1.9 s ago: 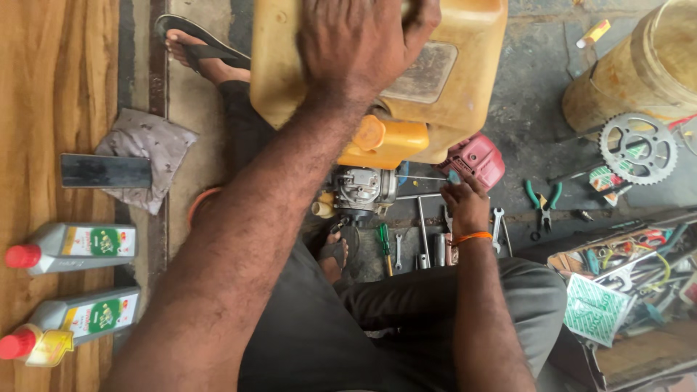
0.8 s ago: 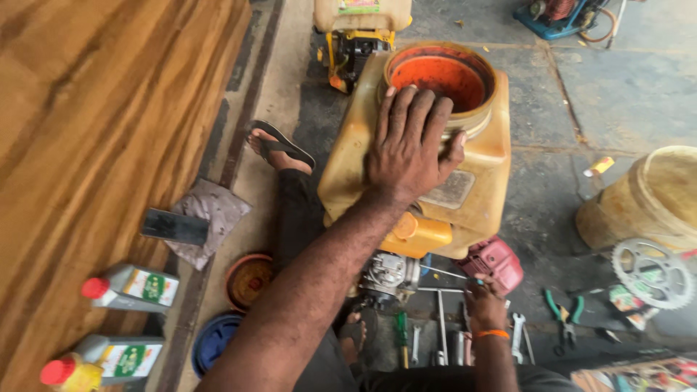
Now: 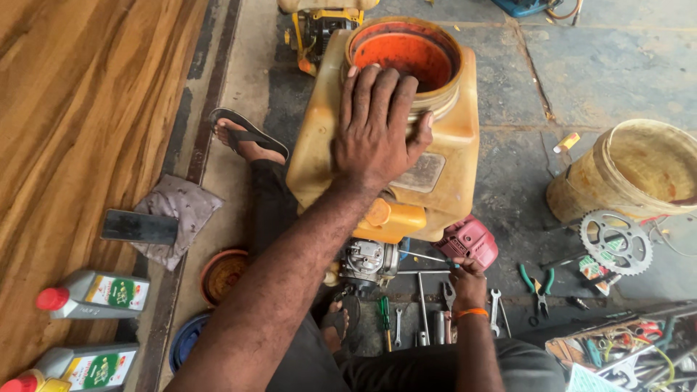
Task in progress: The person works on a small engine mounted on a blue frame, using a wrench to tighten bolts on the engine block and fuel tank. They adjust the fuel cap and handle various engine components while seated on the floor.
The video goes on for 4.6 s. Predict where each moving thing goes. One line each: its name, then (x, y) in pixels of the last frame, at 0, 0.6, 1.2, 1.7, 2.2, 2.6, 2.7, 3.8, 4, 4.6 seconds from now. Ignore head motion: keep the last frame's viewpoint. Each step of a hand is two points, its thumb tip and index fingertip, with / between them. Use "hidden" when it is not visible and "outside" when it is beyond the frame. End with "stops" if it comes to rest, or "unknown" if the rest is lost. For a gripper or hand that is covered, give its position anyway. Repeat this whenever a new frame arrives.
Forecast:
right hand: (451, 258)/(452, 247) (453, 257)/(452, 248) (455, 264)/(457, 254) (461, 263)/(458, 254) stops

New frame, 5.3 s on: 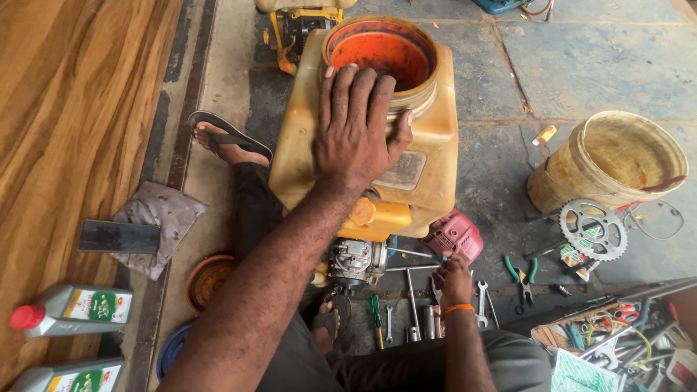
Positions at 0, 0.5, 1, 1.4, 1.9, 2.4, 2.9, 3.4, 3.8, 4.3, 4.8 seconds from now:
left hand: (406, 112)/(385, 77) (405, 111)/(384, 76) (405, 113)/(384, 77) (406, 113)/(385, 79) (404, 116)/(385, 80) (409, 116)/(389, 80) (411, 114)/(391, 78) (402, 124)/(387, 90) (399, 127)/(386, 89) stops

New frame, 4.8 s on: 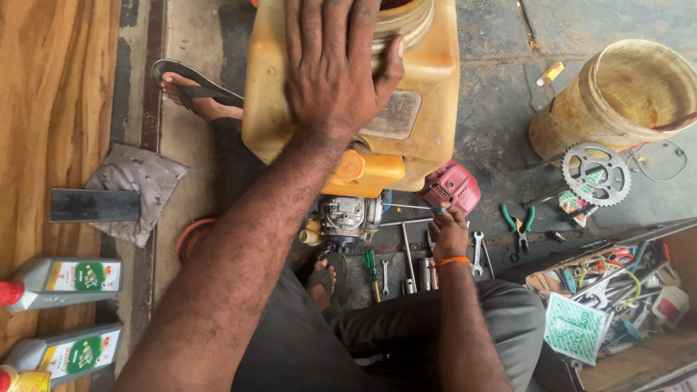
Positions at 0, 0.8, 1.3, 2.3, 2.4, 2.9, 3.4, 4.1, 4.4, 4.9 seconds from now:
teal T-handle wrench: (424, 208) (420, 207) (420, 207) (435, 196) (429, 195) (433, 194) (442, 200) (376, 233) stops
silver metal engine cover: (374, 212) (374, 212) (374, 212) (374, 212) (374, 212) (374, 212) (374, 212) (372, 208) (381, 207) (383, 240)
left hand: (389, 41)/outside (389, 37)/outside (390, 36)/outside (400, 35)/outside (397, 34)/outside (395, 33)/outside (397, 32)/outside (386, 31)/outside (383, 31)/outside (388, 37)/(357, 4)
right hand: (440, 204)/(442, 198) (446, 204)/(439, 198) (436, 205)/(425, 200) (415, 194)/(406, 188) (412, 193)/(403, 190) (414, 193)/(403, 182) (418, 198)/(410, 191) (372, 210)/(381, 188) (385, 210)/(387, 198) (395, 240)/(408, 236)

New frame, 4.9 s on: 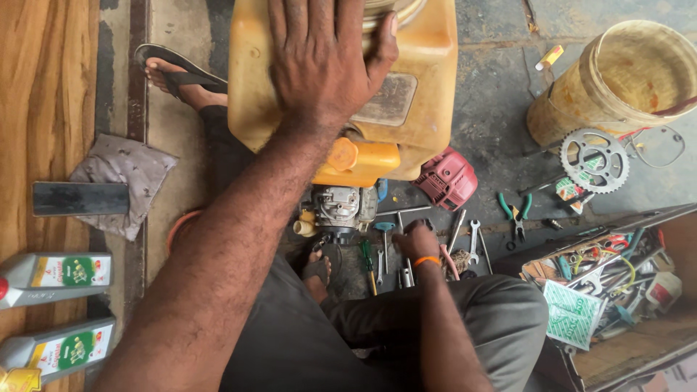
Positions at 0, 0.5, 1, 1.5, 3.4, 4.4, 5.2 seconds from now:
yellow tank sprayer with engine on blue frame: (344, 96) (341, 98) (343, 96) (347, 104) (308, 111) (307, 136) (310, 138)
silver metal engine cover: (379, 240) (381, 275) stops
left hand: (381, 20)/outside (379, 21)/outside (379, 19)/outside (407, 11)/outside outside (160, 118)/(174, 130) (247, 251)/(243, 245)
right hand: (392, 231)/(405, 227) (375, 204)/(378, 210) (366, 203)/(368, 212) (377, 217)/(376, 222) (377, 190)/(392, 185) (394, 196)/(408, 182) (385, 266)/(390, 261)

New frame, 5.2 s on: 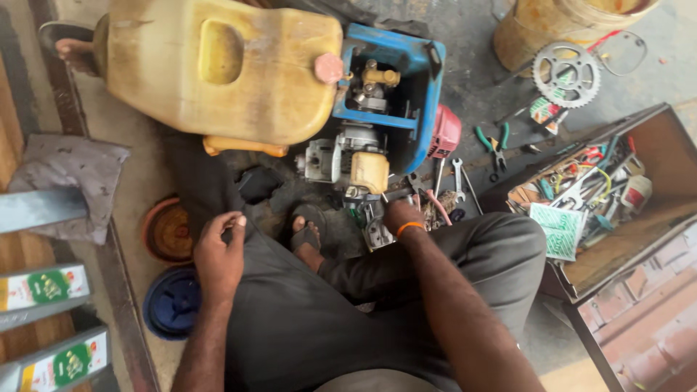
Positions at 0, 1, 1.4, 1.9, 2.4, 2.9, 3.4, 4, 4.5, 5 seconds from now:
teal T-handle wrench: hidden hidden hidden (357, 162) (342, 160) (333, 158) hidden hidden (351, 171) (344, 156)
left hand: (244, 217)/(239, 213) (266, 217)/(254, 216) (265, 219)/(253, 218) (254, 226)/(243, 223) (250, 224)/(240, 222) (253, 225)/(242, 223) (285, 188)/(276, 180) (348, 151)/(329, 138) (350, 179)/(336, 165) (349, 170)/(334, 168)
right hand: (384, 210)/(388, 205) (362, 204)/(379, 193) (405, 189)/(416, 182) (350, 171)/(363, 161) (335, 166)/(349, 162) (330, 171)/(345, 164) (320, 163)/(332, 153) (321, 174)/(315, 156) (350, 181)/(352, 152) (389, 199)/(394, 196)

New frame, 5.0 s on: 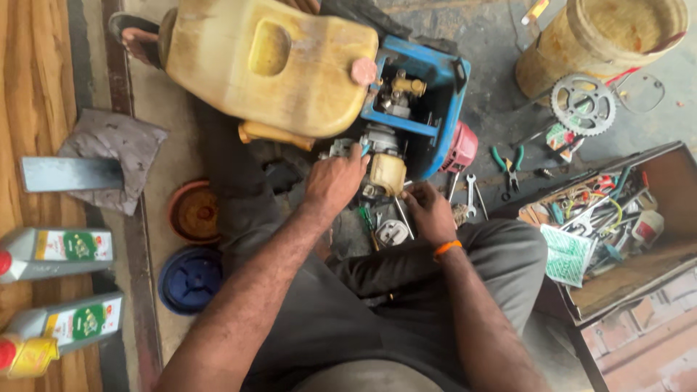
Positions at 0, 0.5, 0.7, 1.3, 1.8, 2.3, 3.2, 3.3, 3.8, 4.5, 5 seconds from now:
teal T-handle wrench: (365, 148) (359, 153) (346, 156) (350, 214) (348, 215) (413, 194) (416, 204) stops
silver metal engine cover: (392, 233) (392, 233) (392, 233) (392, 233) (392, 233) (392, 233) (390, 232) (390, 233) (389, 220) (340, 171) (349, 160)
left hand: (368, 161)/(354, 158) (363, 158)/(348, 162) (357, 157)/(349, 163) (333, 207)/(356, 214) (344, 219)/(346, 223) (345, 228)/(346, 228) (345, 221)/(346, 228) (343, 221)/(345, 228) (350, 221)/(346, 226) (321, 168)/(324, 164) (329, 148)/(333, 150)
right hand: (402, 195)/(407, 193) (394, 194)/(400, 192) (392, 193)/(398, 190) (394, 191)/(399, 190) (387, 201)/(386, 205) (411, 190)/(406, 196) (380, 231)/(374, 205) (380, 230)/(374, 207) (364, 235)/(373, 217) (321, 162)/(321, 148) (407, 209)/(409, 204)

